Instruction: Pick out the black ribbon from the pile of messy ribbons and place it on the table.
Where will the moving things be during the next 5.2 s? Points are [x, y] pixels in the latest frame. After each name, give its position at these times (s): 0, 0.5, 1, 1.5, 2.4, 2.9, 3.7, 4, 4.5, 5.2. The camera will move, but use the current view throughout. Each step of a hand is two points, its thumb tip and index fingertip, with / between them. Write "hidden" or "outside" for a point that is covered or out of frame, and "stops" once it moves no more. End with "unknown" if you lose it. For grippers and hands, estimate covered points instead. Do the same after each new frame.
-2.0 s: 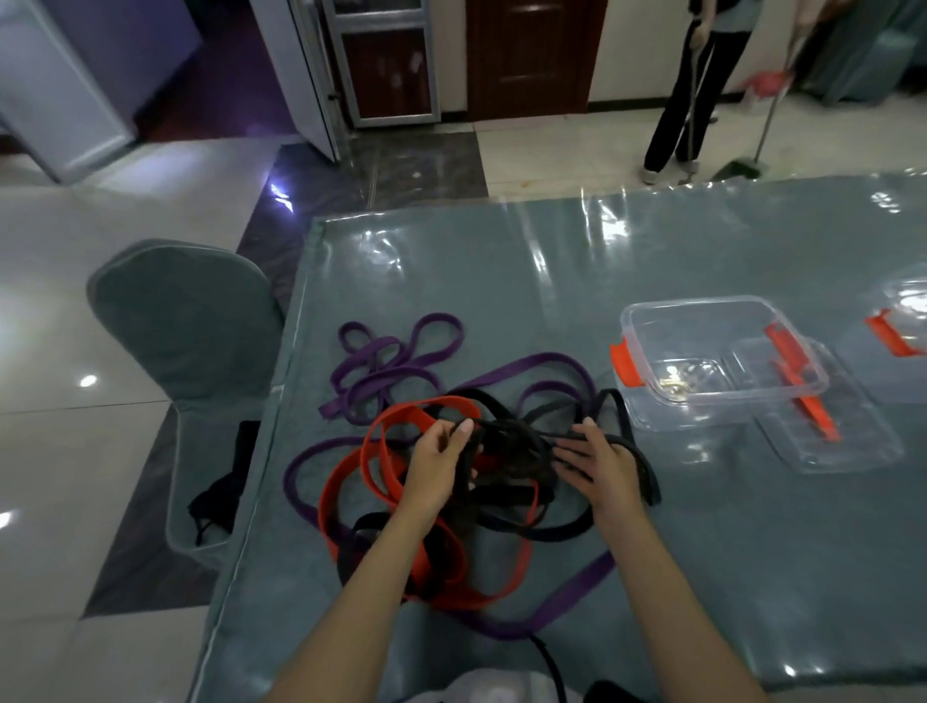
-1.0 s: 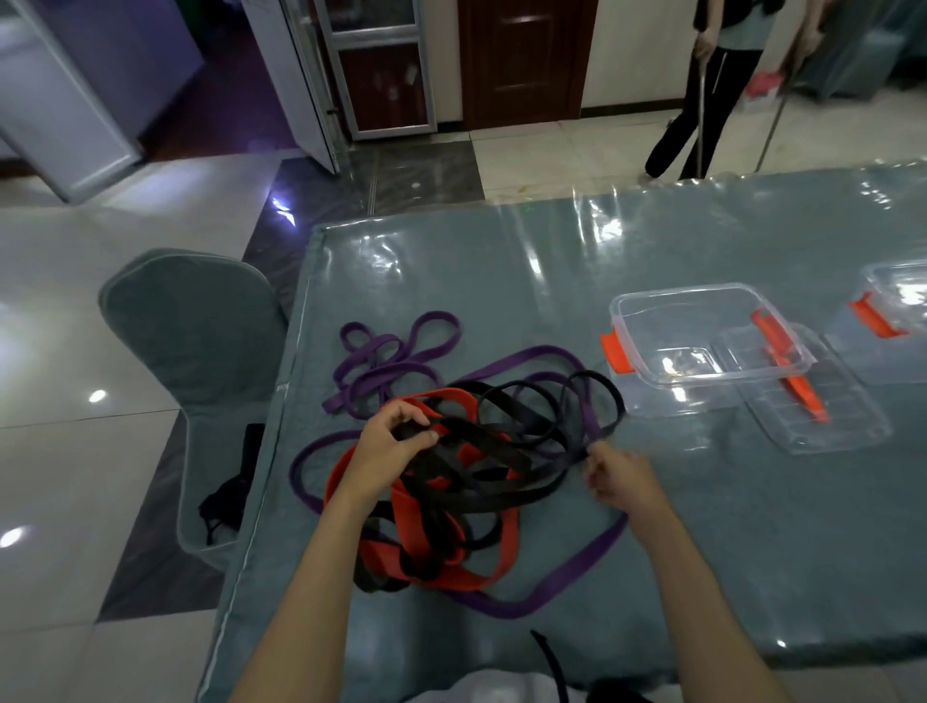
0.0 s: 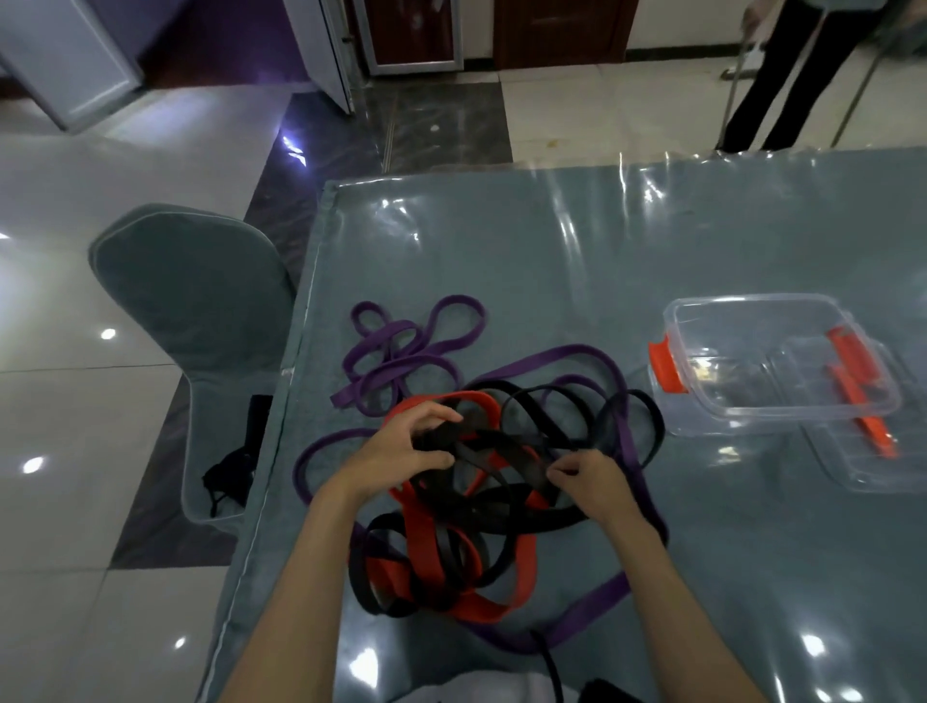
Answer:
black ribbon: [500, 467] [492, 468] [494, 469] [490, 505] [475, 492] [475, 468] [489, 465] [493, 463] [492, 470] [507, 486]
left hand: [449, 459]/[462, 419] [412, 443]/[441, 412] [418, 404]/[433, 388] [361, 392]/[389, 401] [377, 396]/[394, 376] [411, 378]/[427, 360] [396, 398]/[418, 414] [406, 425]/[412, 431] [419, 408]/[430, 446] [476, 457]/[474, 415]
right hand: [553, 472]/[551, 479] [572, 447]/[567, 449] [640, 427]/[644, 442] [684, 435]/[703, 392] [598, 512]/[589, 498] [569, 474]/[579, 455] [595, 350]/[612, 333] [585, 336]/[605, 319] [572, 380]/[581, 362] [545, 376]/[538, 377]

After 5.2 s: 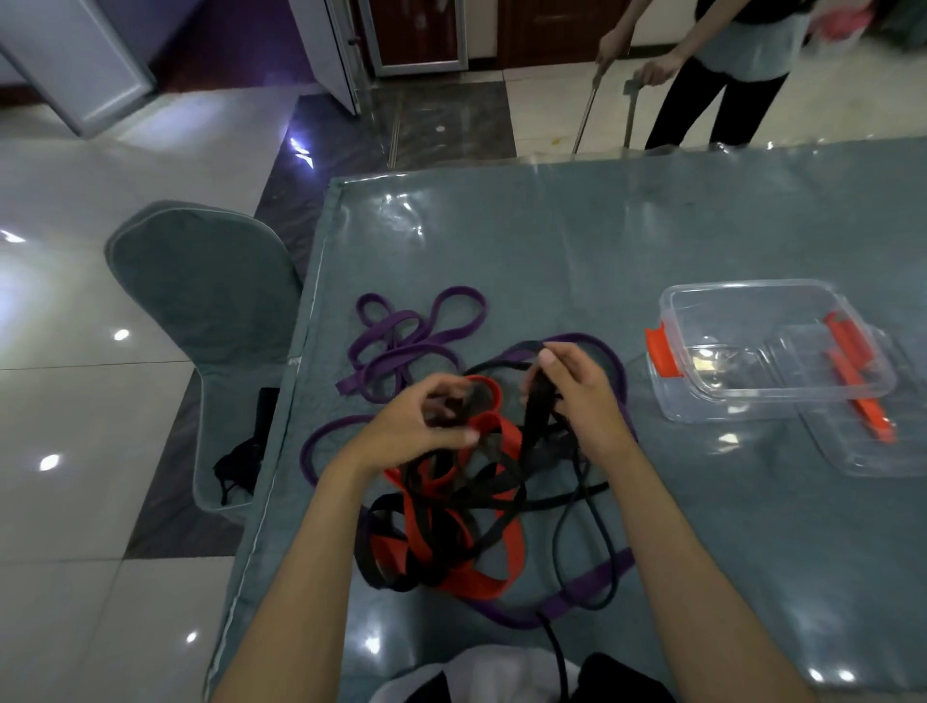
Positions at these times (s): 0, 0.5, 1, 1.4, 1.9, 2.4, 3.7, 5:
black ribbon: [504, 461] [503, 460] [521, 470] [511, 454] [515, 441] [517, 435] [518, 448] [514, 461]
left hand: [474, 434]/[472, 395] [413, 397]/[414, 441] [424, 489]/[406, 478] [443, 425]/[431, 416] [426, 380]/[417, 384] [457, 356]/[434, 385] [481, 368]/[475, 378] [476, 515]/[469, 513]
right hand: [541, 356]/[533, 356] [564, 374]/[567, 372] [577, 398]/[582, 391] [569, 391]/[580, 370] [593, 370]/[592, 345] [575, 378]/[569, 350] [538, 402]/[546, 374] [588, 378]/[590, 369]

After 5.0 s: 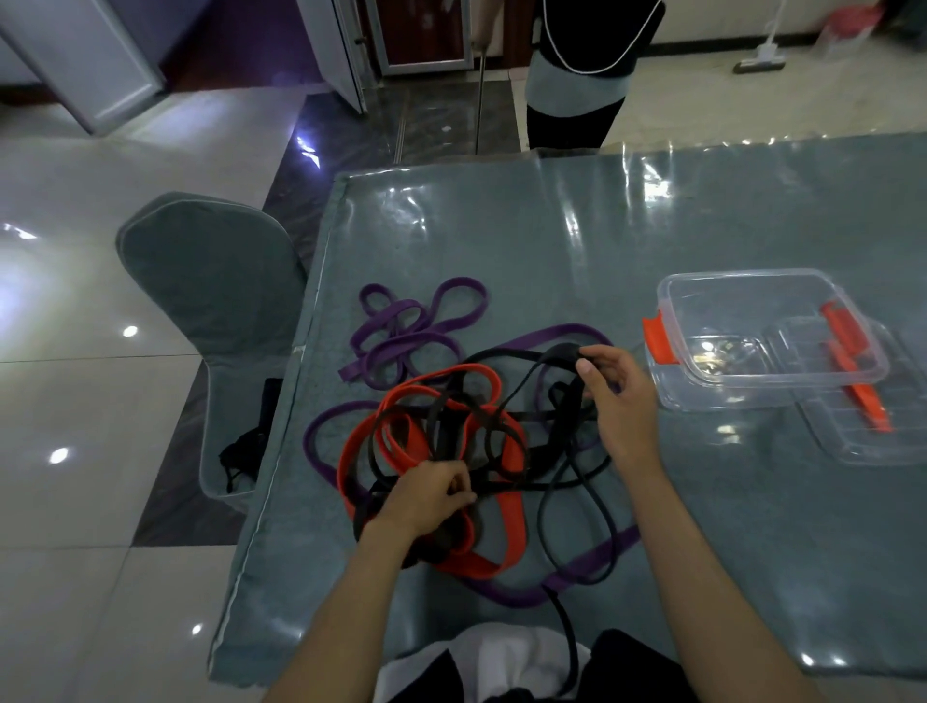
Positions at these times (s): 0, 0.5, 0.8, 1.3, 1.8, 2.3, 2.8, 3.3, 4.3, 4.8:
black ribbon: [510, 442] [500, 449] [499, 463] [503, 487] [505, 463] [523, 456] [494, 428] [484, 424] [487, 444] [484, 442]
left hand: [473, 496]/[466, 494] [404, 382]/[350, 419] [377, 407]/[373, 400] [382, 385]/[370, 411] [417, 351]/[417, 316] [537, 440]/[551, 380] [437, 375]/[449, 349] [448, 368]/[440, 347] [431, 376]/[416, 326] [417, 390]/[435, 342]
right hand: [582, 360]/[584, 351] [569, 376]/[574, 356] [592, 399]/[591, 404] [583, 443]/[571, 455] [604, 421]/[586, 434] [575, 373]/[556, 374] [591, 410]/[584, 414] [576, 434]/[577, 435] [583, 418]/[572, 397] [590, 403]/[580, 382]

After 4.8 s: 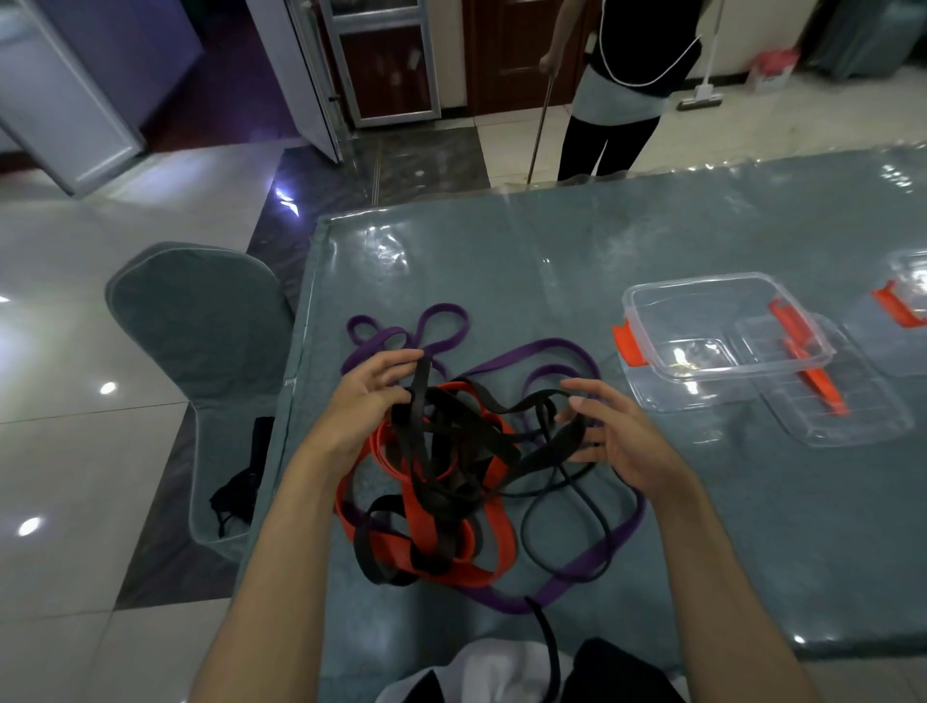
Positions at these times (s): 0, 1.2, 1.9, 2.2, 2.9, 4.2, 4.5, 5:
black ribbon: [475, 446] [486, 436] [462, 420] [454, 398] [474, 406] [468, 385] [486, 403] [502, 419]
left hand: [409, 402]/[423, 356] [478, 388]/[479, 402] [402, 333]/[404, 333] [386, 308]/[387, 309] [382, 330]/[370, 325] [433, 306]/[411, 292] [454, 367]/[467, 312] [488, 471]/[482, 457]
right hand: [570, 402]/[559, 385] [528, 344]/[522, 325] [535, 454]/[525, 420] [528, 430]/[530, 429] [576, 333]/[572, 315] [503, 447]/[510, 443] [529, 445]/[519, 443] [528, 433]/[520, 447]

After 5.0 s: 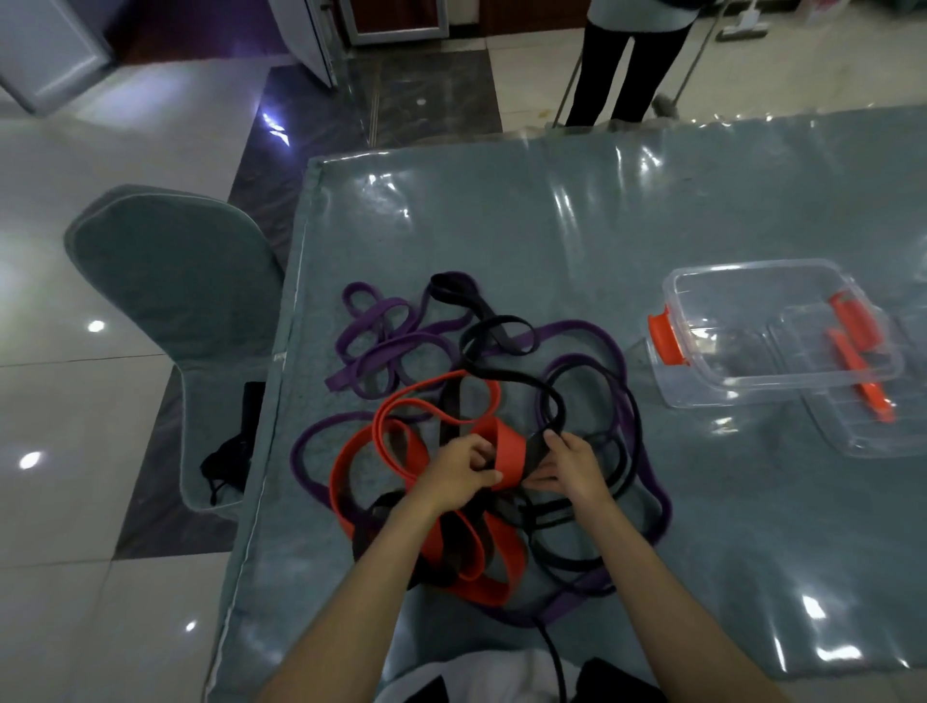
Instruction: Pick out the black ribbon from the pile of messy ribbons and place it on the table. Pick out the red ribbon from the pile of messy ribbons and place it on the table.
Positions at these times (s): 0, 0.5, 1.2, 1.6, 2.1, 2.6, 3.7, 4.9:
black ribbon: [519, 420] [516, 430] [534, 458] [543, 459] [580, 426] [546, 337] [521, 343] [519, 374]
red ribbon: [435, 486] [435, 486] [435, 486] [435, 486] [435, 486] [435, 486] [435, 486] [454, 499]
left hand: [501, 478]/[493, 459] [444, 454]/[434, 429] [511, 441]/[495, 421] [481, 424]/[467, 402] [501, 429]/[525, 386] [544, 395]/[537, 389] [453, 432]/[458, 397] [347, 527]/[358, 505]
right hand: [545, 433]/[534, 447] [566, 443]/[562, 436] [551, 542]/[556, 451] [562, 529]/[565, 478] [620, 392]/[628, 359] [579, 290]/[598, 263] [602, 430]/[604, 392] [573, 492]/[575, 474]

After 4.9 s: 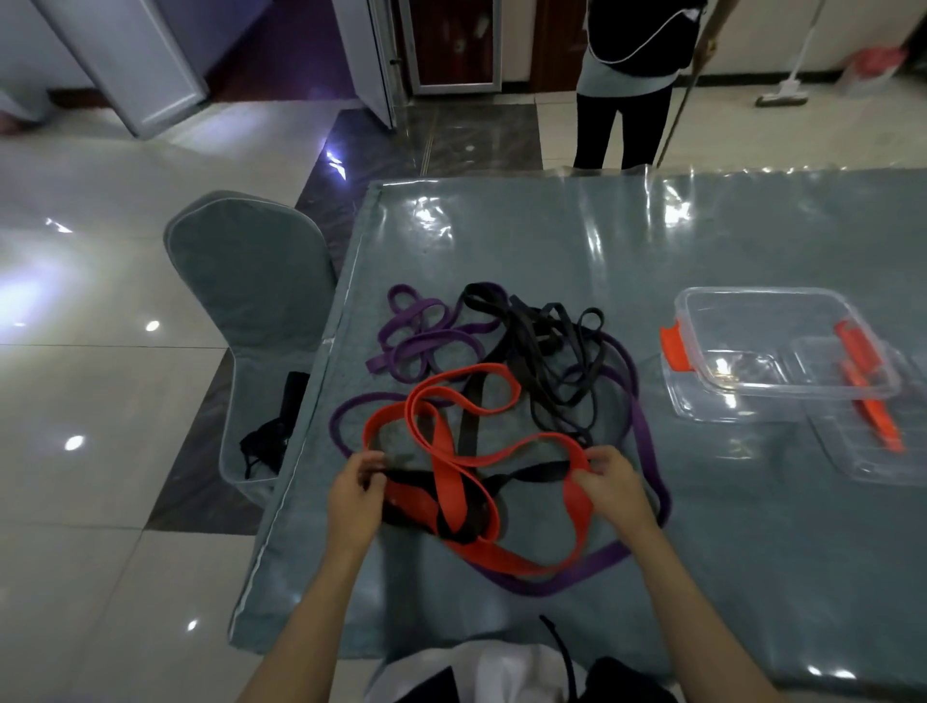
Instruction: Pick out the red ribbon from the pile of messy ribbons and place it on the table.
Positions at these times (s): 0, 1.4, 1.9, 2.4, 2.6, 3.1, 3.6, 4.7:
black ribbon: [539, 362] [528, 370] [525, 361] [509, 353] [513, 357] [514, 357] [496, 342] [570, 346]
red ribbon: [471, 471] [460, 465] [471, 470] [470, 458] [471, 461] [472, 462] [528, 431] [856, 384]
left hand: [374, 481]/[387, 462] [384, 542]/[372, 491] [391, 482]/[384, 477] [347, 386]/[344, 385] [352, 386]/[349, 390] [363, 395]/[358, 395] [386, 403]/[377, 399] [774, 453]/[793, 342]
right hand: [579, 476]/[583, 460] [448, 542]/[459, 479] [468, 512]/[521, 447] [475, 524]/[483, 491] [479, 593]/[485, 538] [516, 551]/[522, 534] [582, 468]/[589, 441] outside

